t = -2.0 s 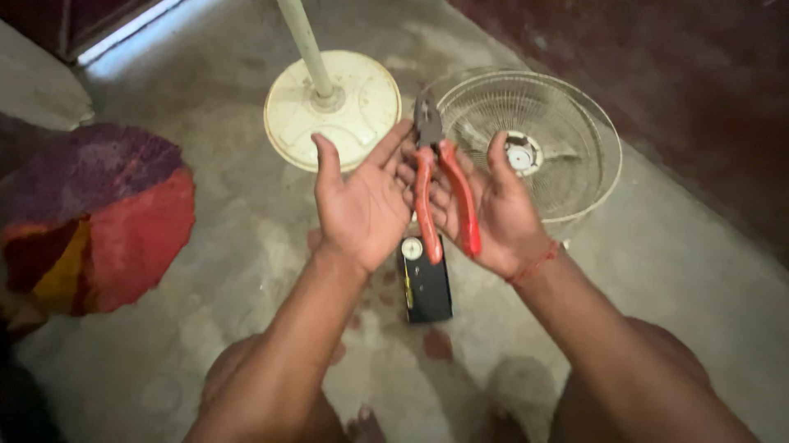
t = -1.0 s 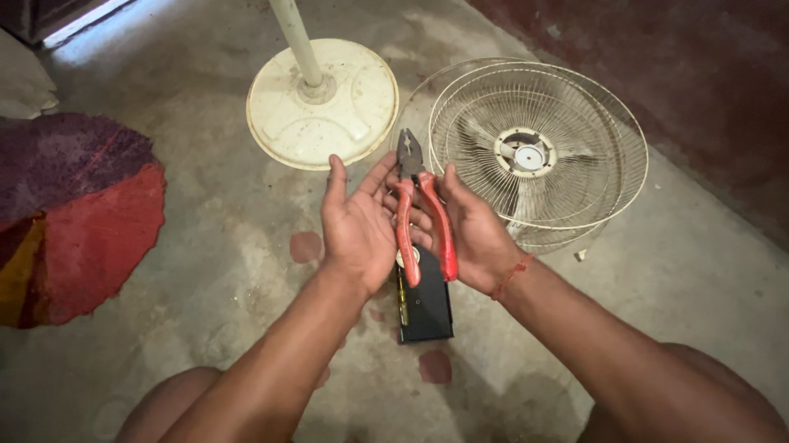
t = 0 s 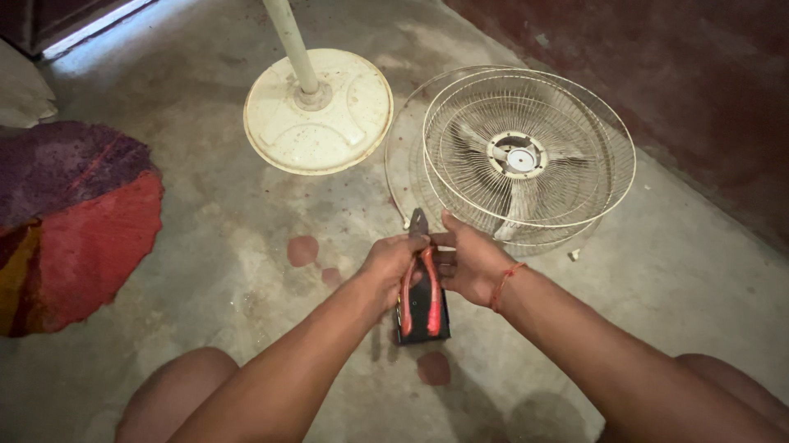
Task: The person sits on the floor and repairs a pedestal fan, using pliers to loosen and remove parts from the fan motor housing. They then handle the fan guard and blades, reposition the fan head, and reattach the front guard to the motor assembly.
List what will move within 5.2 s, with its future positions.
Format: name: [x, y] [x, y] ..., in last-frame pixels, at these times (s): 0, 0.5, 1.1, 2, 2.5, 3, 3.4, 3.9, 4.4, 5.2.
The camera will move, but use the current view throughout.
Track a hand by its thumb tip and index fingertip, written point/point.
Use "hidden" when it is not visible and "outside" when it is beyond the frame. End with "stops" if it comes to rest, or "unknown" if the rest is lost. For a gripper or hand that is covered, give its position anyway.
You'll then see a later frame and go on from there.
red-handled pliers: [420, 268] [409, 279] stops
cream wire fan guard with open centre ring: [518, 154] [518, 154] [518, 154] [518, 154] [518, 154] [518, 154] [517, 141] outside outside outside
left hand: [425, 237]/[429, 243] [422, 257]/[415, 263] [427, 254]/[427, 256] [353, 108]/[433, 98] [382, 115]/[446, 119] [391, 119]/[454, 126] [410, 127]/[419, 145] [410, 135]/[393, 85] [395, 161]/[380, 105] [350, 138]/[334, 86]
right hand: [445, 216]/[422, 241] [466, 203]/[447, 226] [474, 200]/[437, 224] [551, 116]/[453, 112] [507, 146]/[497, 152] [509, 198]/[496, 213] [504, 193]/[488, 186] [504, 136]/[494, 135] [527, 124]/[522, 112] [518, 113]/[508, 95]

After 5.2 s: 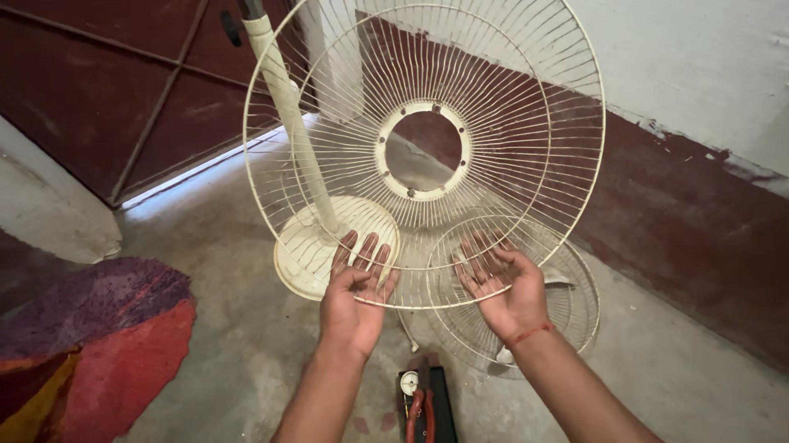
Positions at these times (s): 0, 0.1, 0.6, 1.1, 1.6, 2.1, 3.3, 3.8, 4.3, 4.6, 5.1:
cream wire fan guard with open centre ring: [423, 151] [421, 152] [412, 156] [386, 152] [372, 165] [319, 75] outside outside outside outside outside
left hand: [365, 276]/[353, 234] [363, 276]/[351, 234] [344, 280]/[334, 239] [271, 258]/[264, 224] [251, 262]/[245, 233] [150, 210]/[159, 191] [40, 43]/[69, 51] [139, 176]/[156, 162] [107, 81]/[141, 83] [123, 114]/[144, 118] [138, 125]/[152, 124]
right hand: [499, 253]/[490, 238] [502, 248]/[492, 233] [539, 214]/[529, 200] [522, 200]/[506, 186] [514, 203]/[520, 170] [522, 117]/[520, 92] outside [458, 25]/[453, 18] [441, 22]/[441, 0] [420, 29]/[415, 8] [402, 28]/[393, 8]

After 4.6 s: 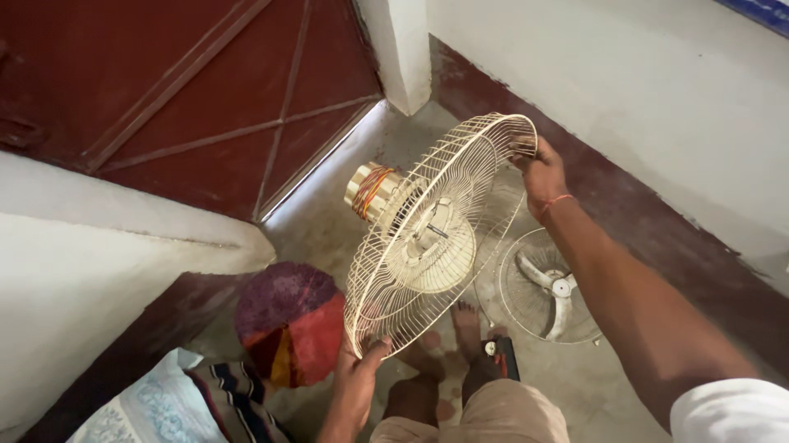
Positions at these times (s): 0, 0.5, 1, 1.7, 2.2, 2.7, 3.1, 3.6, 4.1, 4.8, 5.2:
left hand: [386, 341]/[376, 315] [393, 344]/[382, 319] [396, 339]/[380, 312] [391, 342]/[375, 316] [385, 343]/[374, 317] [382, 341]/[373, 317] [382, 339]/[370, 313] [384, 338]/[375, 316] [383, 337]/[361, 305] [392, 321]/[360, 295] [394, 329]/[349, 300]
right hand: [514, 157]/[511, 142] [498, 150]/[492, 138] [492, 150]/[486, 135] [487, 146]/[483, 133] [487, 145]/[483, 133] [484, 143]/[479, 134] [486, 140]/[480, 132] [486, 143]/[481, 132] [491, 174]/[504, 172] [438, 225]/[437, 229] [436, 213]/[446, 207]

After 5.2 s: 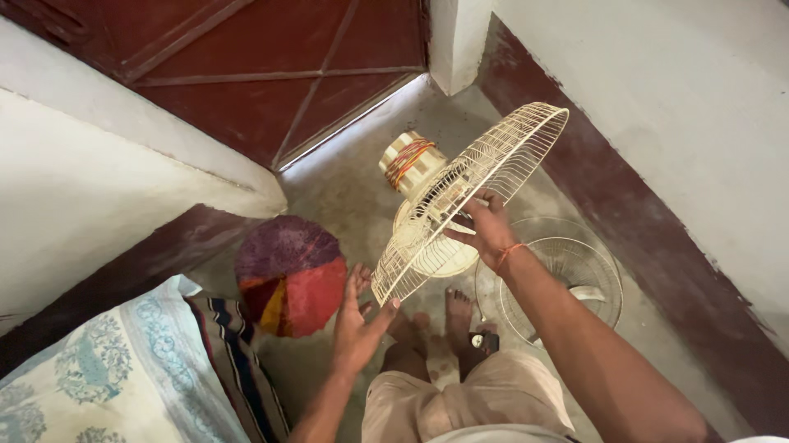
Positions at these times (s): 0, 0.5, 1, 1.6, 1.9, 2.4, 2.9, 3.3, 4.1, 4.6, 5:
cream wire fan guard with open centre ring: [451, 197] [450, 201] [454, 203] [443, 236] [436, 269] [434, 313] [433, 322] [426, 320] [428, 303] [426, 296] [426, 296]
pedestal fan motor head with coloured wires: [415, 166] [415, 166] [417, 168] [420, 189] [421, 220] [429, 261] [428, 267] [422, 266] [406, 275] stops
left hand: [395, 302]/[356, 265] [371, 210]/[342, 185] [422, 159]/[405, 144] [426, 177]/[415, 153] [430, 208]/[426, 183] [437, 250]/[436, 220] [436, 257]/[437, 228] [430, 257]/[430, 225] [376, 250]/[386, 224] [327, 318]/[351, 274] [380, 264]/[393, 259]
right hand: [460, 199]/[471, 194] [446, 201]/[465, 183] [445, 201]/[464, 181] [433, 232]/[460, 218] [432, 265]/[464, 253] [427, 308]/[463, 296] [423, 316]/[461, 304] [420, 313]/[454, 302] [426, 301]/[462, 293] [411, 303]/[442, 308] [399, 324]/[411, 313]

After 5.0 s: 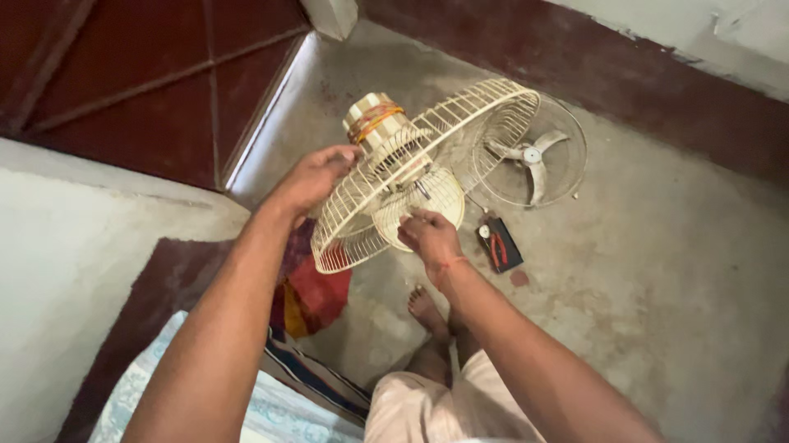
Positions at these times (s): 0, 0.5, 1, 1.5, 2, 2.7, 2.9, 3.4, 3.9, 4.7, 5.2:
cream wire fan guard with open centre ring: [409, 164] [405, 170] [409, 165] [411, 168] [412, 169] [409, 168] [412, 171] [411, 171] [407, 169] [405, 167] [387, 166]
left hand: [354, 159]/[365, 157] [358, 187]/[367, 189] [372, 179]/[381, 191] [381, 183]/[389, 195] [383, 177]/[391, 187] [370, 172]/[381, 180] [368, 186]/[377, 193] [368, 187]/[376, 192] [390, 127]/[393, 71] [372, 153]/[377, 89] [364, 89]/[364, 74]
right hand: [404, 218]/[410, 211] [408, 220]/[411, 220] [376, 229]/[369, 232] [356, 240]/[354, 244] [357, 239]/[355, 246] [353, 239]/[350, 242] [351, 238]/[350, 245] [353, 239]/[349, 244] [347, 237]/[347, 241] [414, 187]/[427, 177] [364, 185]/[413, 173]

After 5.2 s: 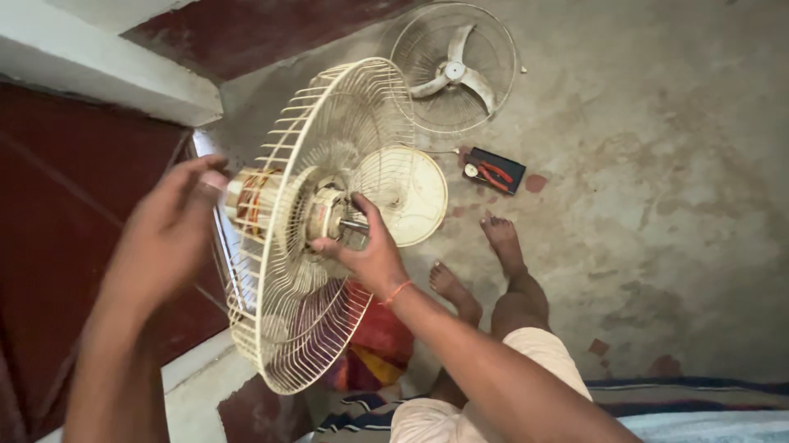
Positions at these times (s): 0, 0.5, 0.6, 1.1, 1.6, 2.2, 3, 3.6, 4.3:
cream wire fan guard with open centre ring: [320, 215] [316, 220] [314, 223] [310, 225] [310, 225] [312, 220] [325, 208] [328, 198] [331, 195]
pedestal fan motor head with coloured wires: [264, 203] [265, 207] [262, 207] [261, 207] [260, 205] [262, 201] [282, 194] [285, 188] [291, 182]
left hand: [218, 185]/[218, 162] [274, 244]/[281, 179] [277, 247]/[287, 179] [273, 254]/[285, 184] [274, 254]/[284, 178] [275, 247]/[283, 183] [280, 236]/[293, 173] [283, 234]/[297, 164] [295, 226]/[303, 157]
right hand: [316, 249]/[355, 193] [307, 277]/[361, 192] [303, 283]/[356, 199] [297, 285]/[355, 207] [300, 282]/[353, 202] [298, 279]/[345, 202] [314, 265]/[362, 200] [319, 258]/[360, 204] [321, 252]/[363, 202]

